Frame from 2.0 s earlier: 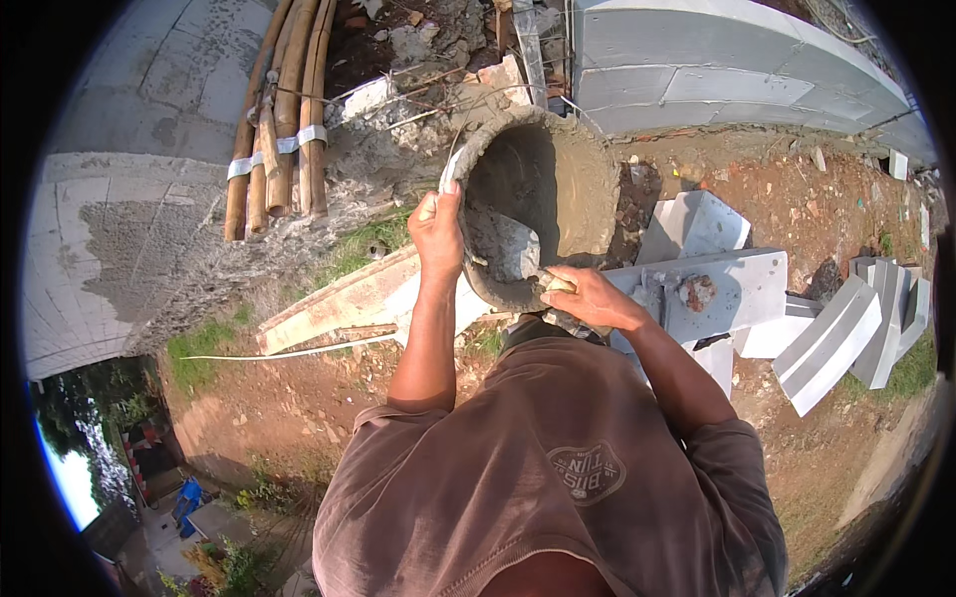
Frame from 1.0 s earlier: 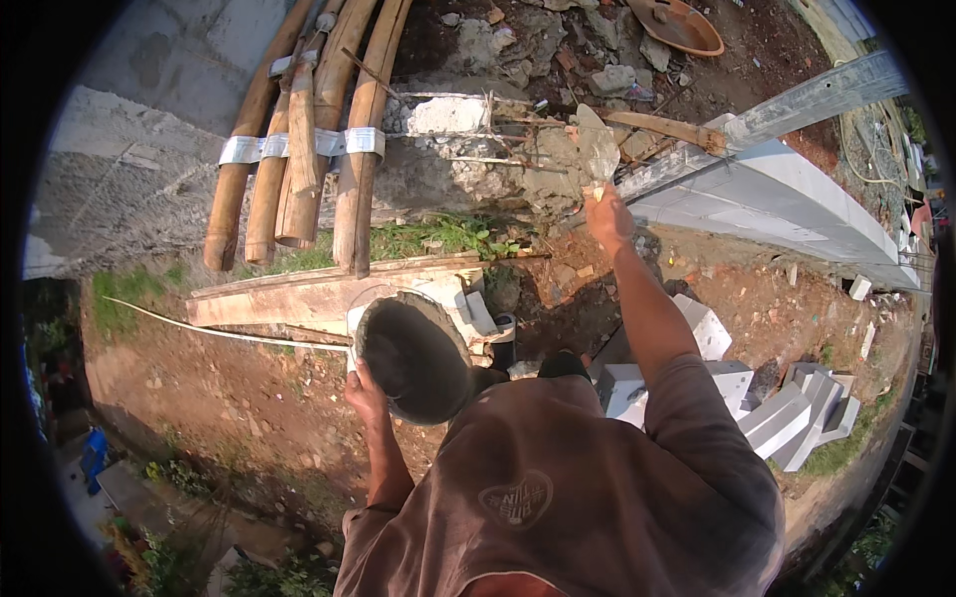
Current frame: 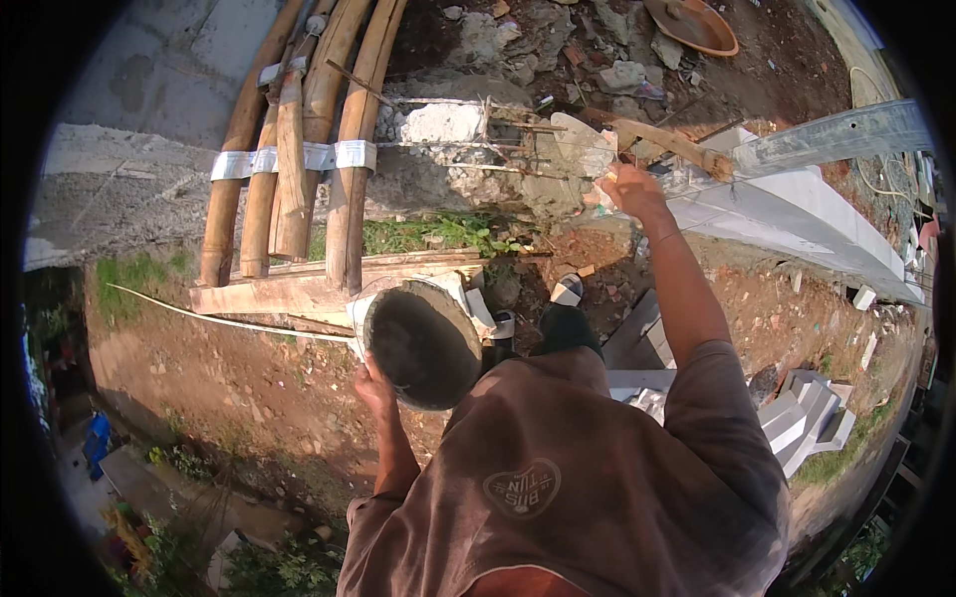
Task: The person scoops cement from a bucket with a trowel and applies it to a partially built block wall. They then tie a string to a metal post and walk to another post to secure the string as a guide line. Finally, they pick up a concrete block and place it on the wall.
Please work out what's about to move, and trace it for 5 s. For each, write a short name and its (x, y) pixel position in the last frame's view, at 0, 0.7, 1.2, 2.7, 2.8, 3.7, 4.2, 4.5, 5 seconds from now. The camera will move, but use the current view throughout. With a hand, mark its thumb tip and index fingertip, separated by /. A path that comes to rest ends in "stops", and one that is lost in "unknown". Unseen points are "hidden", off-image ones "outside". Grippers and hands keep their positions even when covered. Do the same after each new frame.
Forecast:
white cement bucket: (420, 343) (415, 353) (413, 362) (421, 356) (425, 352) (446, 336) (513, 322) (547, 329) (558, 329)
wooden-handled trowel: (590, 154) (596, 180) (598, 188) (578, 223) (560, 234) (637, 235) (528, 272) (531, 330) (522, 346)
left hand: (366, 355)/(376, 371) (365, 364)/(375, 376) (360, 378)/(372, 385) (367, 371)/(377, 388) (371, 365)/(380, 383) (395, 324)/(401, 333) (483, 278)/(468, 306) (516, 290)/(501, 311) (464, 292)/(455, 332)
right hand: (601, 181)/(615, 164) (597, 215)/(609, 200) (598, 218)/(610, 210) (597, 271)/(606, 257) (591, 275)/(599, 259) (634, 293)/(647, 281) (559, 312)/(560, 292) (560, 362)/(559, 345) (585, 378)/(575, 355)

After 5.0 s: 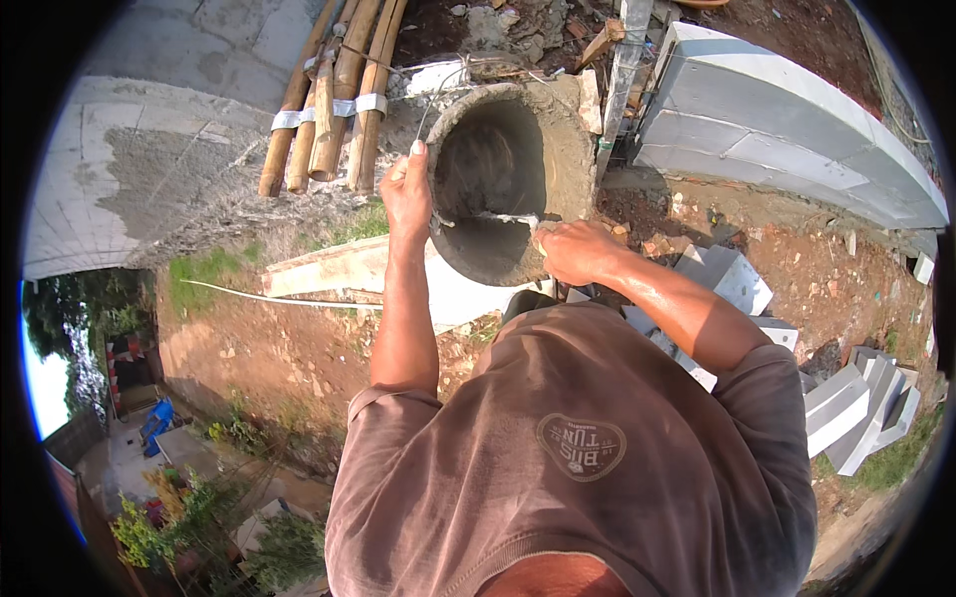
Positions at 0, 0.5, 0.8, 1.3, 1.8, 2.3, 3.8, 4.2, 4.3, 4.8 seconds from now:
white cement bucket: (508, 184) (515, 174) (514, 177) (502, 199) (498, 182) (488, 209) (437, 269) (439, 269) (440, 270) (444, 264)
wooden-handled trowel: (493, 218) (498, 179) (498, 218) (542, 166) (541, 153) (495, 246) (580, 145) (555, 138) (542, 130) (532, 143)
left hand: (418, 146)/(416, 181) (427, 124)/(424, 163) (443, 122)/(436, 160) (468, 146)/(462, 177) (448, 151)/(449, 180) (443, 174)/(439, 209) (386, 272)/(400, 289) (389, 273)/(399, 291) (391, 272)/(400, 291) (393, 267)/(404, 282)
right hand: (558, 251)/(553, 235) (574, 214)/(567, 198) (561, 255)/(550, 230) (583, 224)/(585, 192) (564, 198)/(575, 183) (522, 278)/(529, 276) (581, 175)/(587, 174) (554, 165)/(562, 167) (546, 154)/(553, 160) (539, 167)/(556, 162)

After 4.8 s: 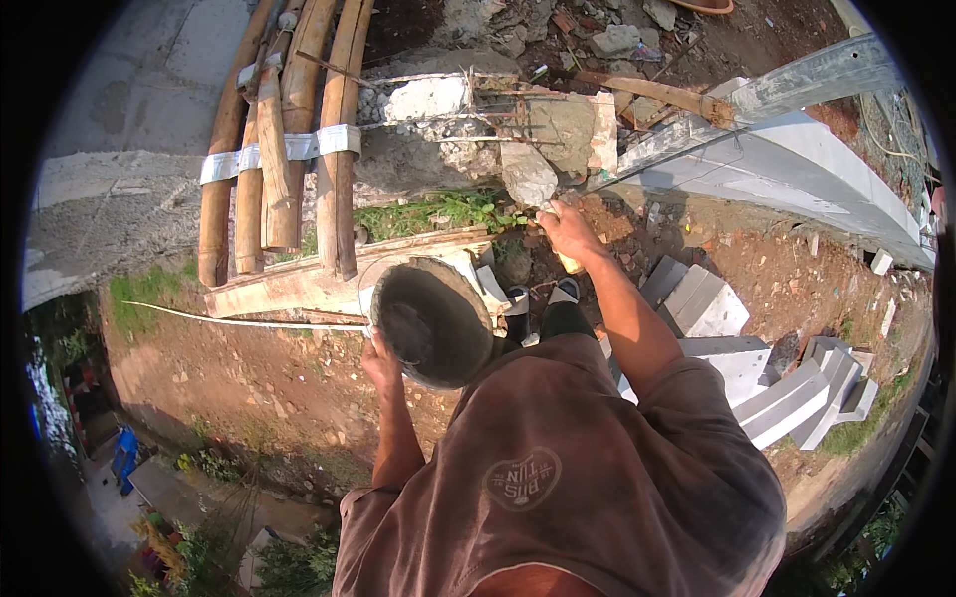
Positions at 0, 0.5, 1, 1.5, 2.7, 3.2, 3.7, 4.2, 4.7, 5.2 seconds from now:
white cement bucket: (432, 321) (435, 310) (437, 312) (427, 320) (460, 332) (709, 331) (749, 318) (759, 308) stops
wooden-handled trowel: (532, 181) (592, 189) (585, 178) (597, 168) (702, 352) (769, 388) (759, 364) (737, 327) (737, 327) hidden
metal hatchet: hidden hidden hidden hidden (647, 377) (647, 377) (647, 377) (649, 381) (663, 378) (474, 254)
left hand: (375, 332)/(388, 345) (371, 311)/(382, 327) (370, 314)/(380, 324) (361, 326)/(376, 331) (385, 316)/(390, 316) (655, 284)/(645, 275) (718, 288)/(707, 304) (653, 346)/(632, 332) (436, 410)/(432, 413) (412, 422)/(412, 421)
right hand: (543, 214)/(557, 201) (604, 243)/(614, 227) (593, 228)/(607, 218) (601, 201)/(614, 197) (679, 387)/(680, 385) (749, 423)/(747, 416) (751, 400)/(746, 396) (648, 400)/(661, 396) (660, 410)/(664, 409) (529, 271)/(555, 252)

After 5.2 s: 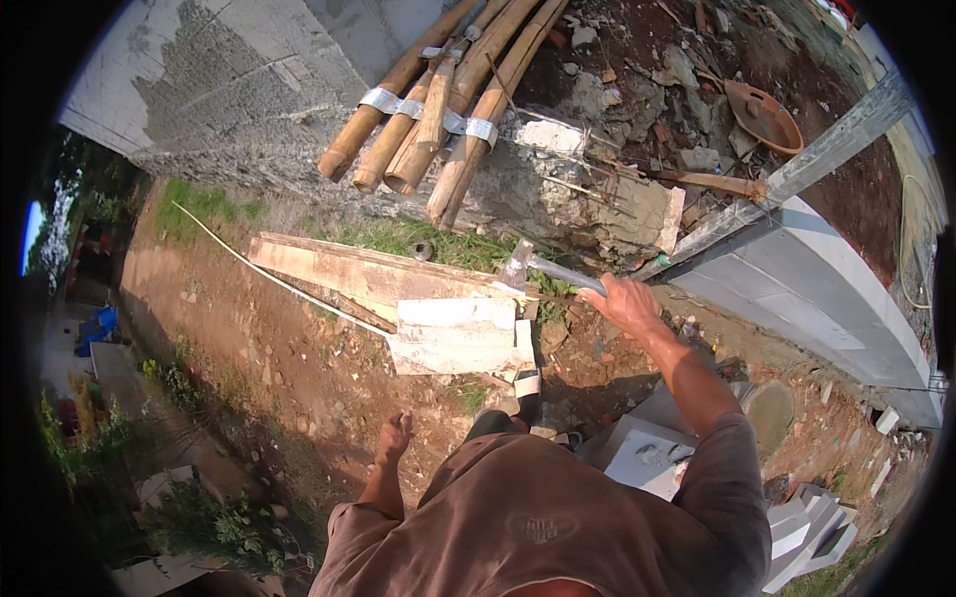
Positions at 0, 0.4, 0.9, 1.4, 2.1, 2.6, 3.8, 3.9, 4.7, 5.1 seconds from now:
metal hatchet: (545, 269) (531, 224) (559, 181) (550, 205) (565, 200) (559, 245) (570, 195) (572, 199) (548, 186) (572, 175)
left hand: (408, 415)/(406, 417) (397, 501)/(394, 507) (410, 402)/(413, 408) (428, 382)/(426, 390) (466, 322)/(459, 329) (541, 111)/(535, 108) (487, 321)/(480, 326) (486, 324)/(479, 330) (453, 426)/(452, 427) (451, 430)/(450, 435)
right hand: (587, 294)/(610, 291) (570, 237)/(598, 238) (575, 219)/(603, 226) (578, 229)/(601, 236) (581, 235)/(594, 251) (599, 264)/(614, 267) (571, 231)/(580, 249) (573, 231)/(582, 249) (556, 226)/(569, 240) (567, 209)/(581, 227)

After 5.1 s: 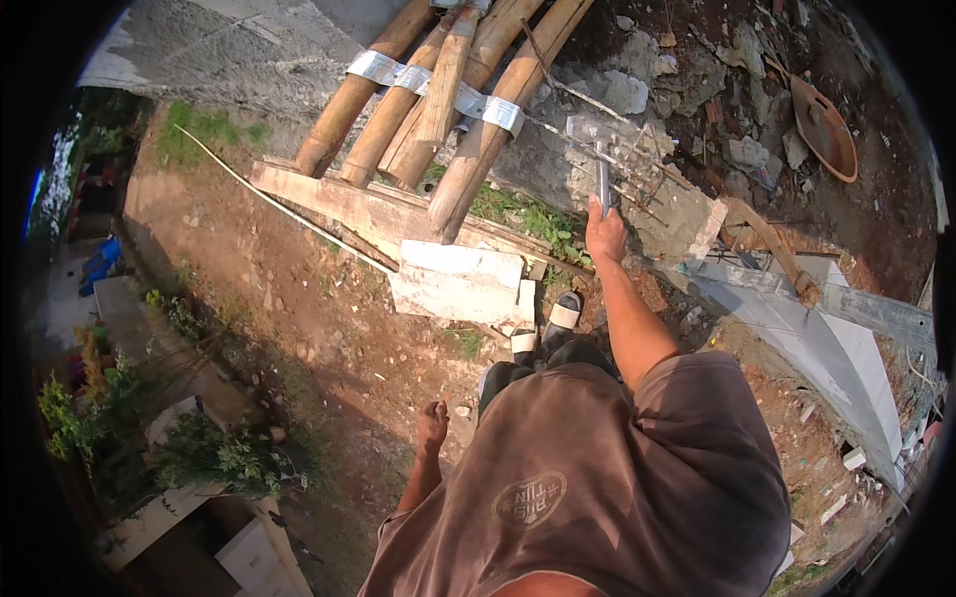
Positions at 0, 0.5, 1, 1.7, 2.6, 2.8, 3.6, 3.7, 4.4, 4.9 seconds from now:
metal hatchet: (602, 161) (549, 197) (545, 197) (556, 197) (562, 158) (587, 181) (686, 168) (685, 149) (647, 269) (556, 196)
left hand: (443, 405)/(442, 405) (430, 397)/(432, 399) (430, 419)/(433, 422) (420, 407)/(421, 408) (424, 390)/(424, 391) (429, 391)/(429, 392) (451, 352)/(451, 351) (446, 366)/(445, 366) (457, 343)/(455, 346) (433, 380)/(430, 381)
right hand: (589, 204)/(601, 222) (572, 237)/(598, 243) (590, 219)/(613, 224) (594, 229)/(613, 239) (581, 200)/(596, 214) (598, 228)/(606, 246) (666, 200)/(679, 193) (677, 194)/(679, 186) (639, 318)/(649, 317) (582, 237)/(594, 225)

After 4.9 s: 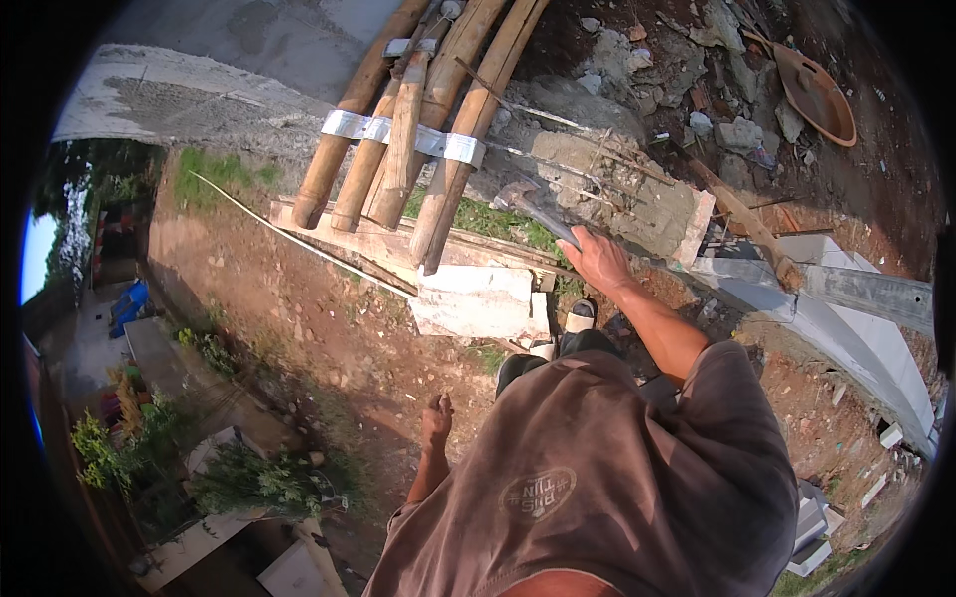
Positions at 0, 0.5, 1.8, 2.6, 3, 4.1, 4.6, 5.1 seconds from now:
metal hatchet: (538, 212) (525, 167) (629, 379) (655, 473) (660, 481) (655, 381) (577, 255) (543, 217)
left hand: (447, 395)/(446, 396) (458, 391)/(461, 394) (445, 377)/(443, 373) (509, 361)/(502, 357) (521, 378)/(512, 372) (489, 219)/(481, 202) (396, 206)/(378, 190) (411, 420)/(403, 420)
right hand: (567, 250)/(579, 235) (556, 207)/(566, 211) (618, 413)/(627, 423) (630, 492)/(625, 502) (638, 500)/(635, 508) (641, 417)/(637, 428) (599, 305)/(613, 288) (572, 242)/(591, 229)

